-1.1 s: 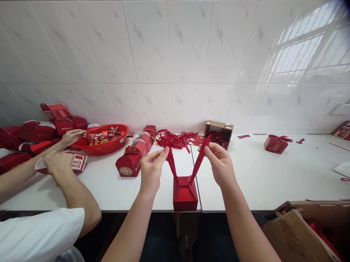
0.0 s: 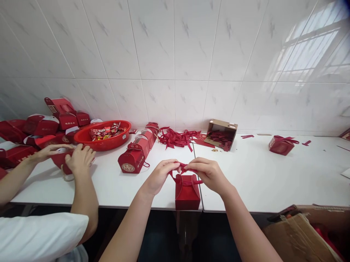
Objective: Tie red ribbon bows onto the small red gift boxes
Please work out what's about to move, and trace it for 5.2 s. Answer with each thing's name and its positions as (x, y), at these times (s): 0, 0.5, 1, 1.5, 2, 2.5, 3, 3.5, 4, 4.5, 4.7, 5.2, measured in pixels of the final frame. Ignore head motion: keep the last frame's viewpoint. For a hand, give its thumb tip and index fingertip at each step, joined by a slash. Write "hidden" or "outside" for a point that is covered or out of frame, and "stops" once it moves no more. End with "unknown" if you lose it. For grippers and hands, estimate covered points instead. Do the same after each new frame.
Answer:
red hexagonal gift box: (188, 192) (188, 192) (188, 192) (188, 191) (188, 192) (190, 198) (188, 198) (187, 197) (188, 195) (188, 196) (189, 198) (256, 169)
red satin ribbon: (186, 173) (187, 172) (188, 185) (188, 186) (188, 188) (189, 188) (188, 189) (188, 191) (188, 189) (188, 192) (190, 193) (261, 161)
left hand: (179, 163)/(181, 173) (157, 178)/(159, 172) (165, 187)/(165, 185) (180, 187)/(176, 183) (173, 188)/(171, 192) (186, 187)/(190, 188) (186, 191)/(193, 192) (174, 187)/(176, 188) (178, 182)/(177, 191) (176, 185)/(174, 190) (178, 188)/(178, 188) (171, 189)/(167, 177)
right hand: (193, 169)/(183, 170) (224, 173)/(221, 171) (218, 183)/(215, 177) (197, 185)/(196, 177) (206, 189)/(210, 199) (191, 189)/(190, 194) (192, 195)/(194, 195) (202, 192)/(200, 193) (202, 190)/(204, 195) (205, 196)/(208, 201) (199, 210)/(197, 187) (240, 185)/(261, 180)

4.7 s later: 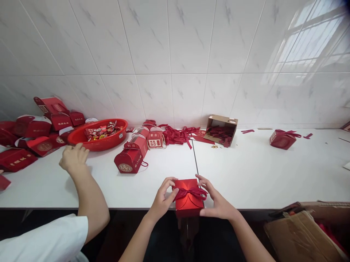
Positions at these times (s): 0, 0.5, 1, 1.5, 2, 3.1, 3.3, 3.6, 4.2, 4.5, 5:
red hexagonal gift box: (189, 197) (256, 165) (285, 146) stops
red satin ribbon: (189, 192) (261, 156) (287, 135) stops
red satin ribbon: hidden hidden hidden (187, 138) (188, 148) (188, 198) (188, 197) (188, 207) (165, 253) (174, 255) (216, 221)
left hand: (177, 188)/(177, 189) (170, 189)/(165, 177) (184, 174)/(181, 167) (190, 152)/(191, 147) (193, 164)/(193, 155) unknown
right hand: (199, 211)/(196, 187) (241, 182)/(262, 177) (235, 189)/(241, 183) (233, 187)/(239, 182) (234, 188)/(240, 182) (190, 216)/(179, 225) (190, 215)/(178, 222) (183, 227)/(169, 236) (197, 208)/(191, 213) (206, 206)/(204, 208) (262, 203)/(260, 203)

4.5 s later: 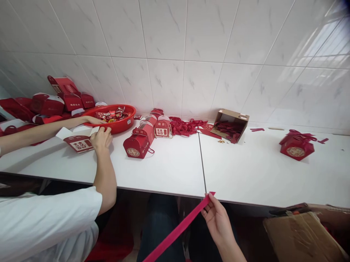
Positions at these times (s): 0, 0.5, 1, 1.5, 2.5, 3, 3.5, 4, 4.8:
red hexagonal gift box: (136, 146) (136, 146) (154, 162) (196, 186) (200, 188) (199, 189) (200, 189) (200, 188) (198, 186)
red satin ribbon: (176, 233) (217, 209) (243, 216) (220, 204) (218, 200) (216, 179) (214, 200) (214, 197) (249, 183)
left hand: (96, 131)/(110, 139) (136, 153)/(125, 147) (157, 165)/(141, 152) (195, 192)/(189, 163) (203, 175)/(208, 174) (202, 175)/(207, 173) (202, 175)/(208, 176) (200, 172)/(202, 176) (195, 180)/(189, 165)
right hand: (210, 195)/(207, 196) (268, 198)/(265, 198) (255, 199)/(251, 200) (211, 175)/(216, 187) (212, 167)/(210, 172) (215, 166)/(214, 168) (210, 170)/(210, 172) (208, 169)/(205, 171) (298, 182)/(300, 179)

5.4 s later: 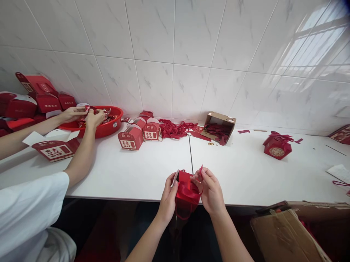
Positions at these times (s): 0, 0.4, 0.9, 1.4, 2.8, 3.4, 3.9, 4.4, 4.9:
red satin ribbon: (195, 182) (187, 187) (185, 188) (184, 186) (190, 184) (188, 179) stops
left hand: (177, 180)/(178, 172) (176, 181)/(177, 171) (178, 182)/(177, 175) (176, 173)/(179, 176) (178, 179)/(167, 188) (163, 178)/(161, 178) (164, 179)/(166, 176) (147, 177)/(149, 171) (151, 147)/(152, 143)
right hand: (202, 170)/(201, 176) (181, 179)/(185, 186) (180, 178)/(182, 186) (177, 178)/(178, 186) (203, 183)/(208, 191) (211, 178)/(211, 182) (213, 184)/(209, 187) (224, 182)/(224, 183) (235, 161)/(233, 160)

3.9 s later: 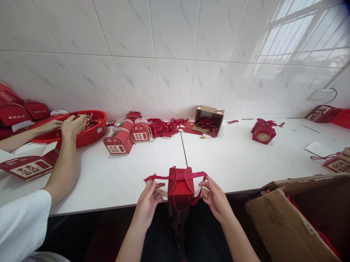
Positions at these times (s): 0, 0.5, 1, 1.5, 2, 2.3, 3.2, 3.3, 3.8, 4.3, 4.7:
red satin ribbon: (182, 176) (182, 175) (178, 175) (179, 178) (180, 177) (179, 162) (179, 172) (180, 177) (181, 178) stops
left hand: (157, 181)/(159, 177) (139, 181)/(141, 174) (136, 150)/(137, 146) (166, 139)/(168, 136) (176, 146)/(172, 135) (184, 159)/(175, 136) (142, 168)/(138, 161) (133, 178)/(130, 173) (166, 178)/(166, 173) (173, 179)/(170, 172) (173, 179)/(167, 173)
right hand: (207, 177)/(203, 180) (217, 173)/(217, 174) (224, 153)/(222, 152) (202, 138)/(199, 136) (192, 143)/(190, 142) (185, 154)/(180, 155) (225, 167)/(221, 165) (232, 174)/(230, 174) (206, 174)/(202, 167) (185, 185)/(184, 167) (192, 178)/(190, 167)

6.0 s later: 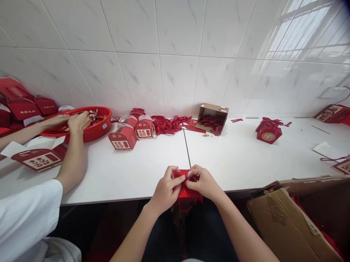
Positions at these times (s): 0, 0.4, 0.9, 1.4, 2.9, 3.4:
red hexagonal gift box: (187, 186) (185, 186) (184, 185) (183, 186) (268, 131) (268, 131)
red satin ribbon: (186, 175) (184, 180) (184, 178) (183, 179) (273, 122) (273, 122)
left hand: (180, 180)/(190, 177) (179, 179)/(183, 182) (174, 174)/(174, 181) (172, 177)/(170, 183) (134, 152)/(115, 150) (131, 142)/(107, 140)
right hand: (188, 181)/(187, 183) (190, 182)/(190, 185) (197, 178)/(198, 178) (197, 179)/(199, 181) (220, 173)/(227, 167) (212, 169)/(216, 163)

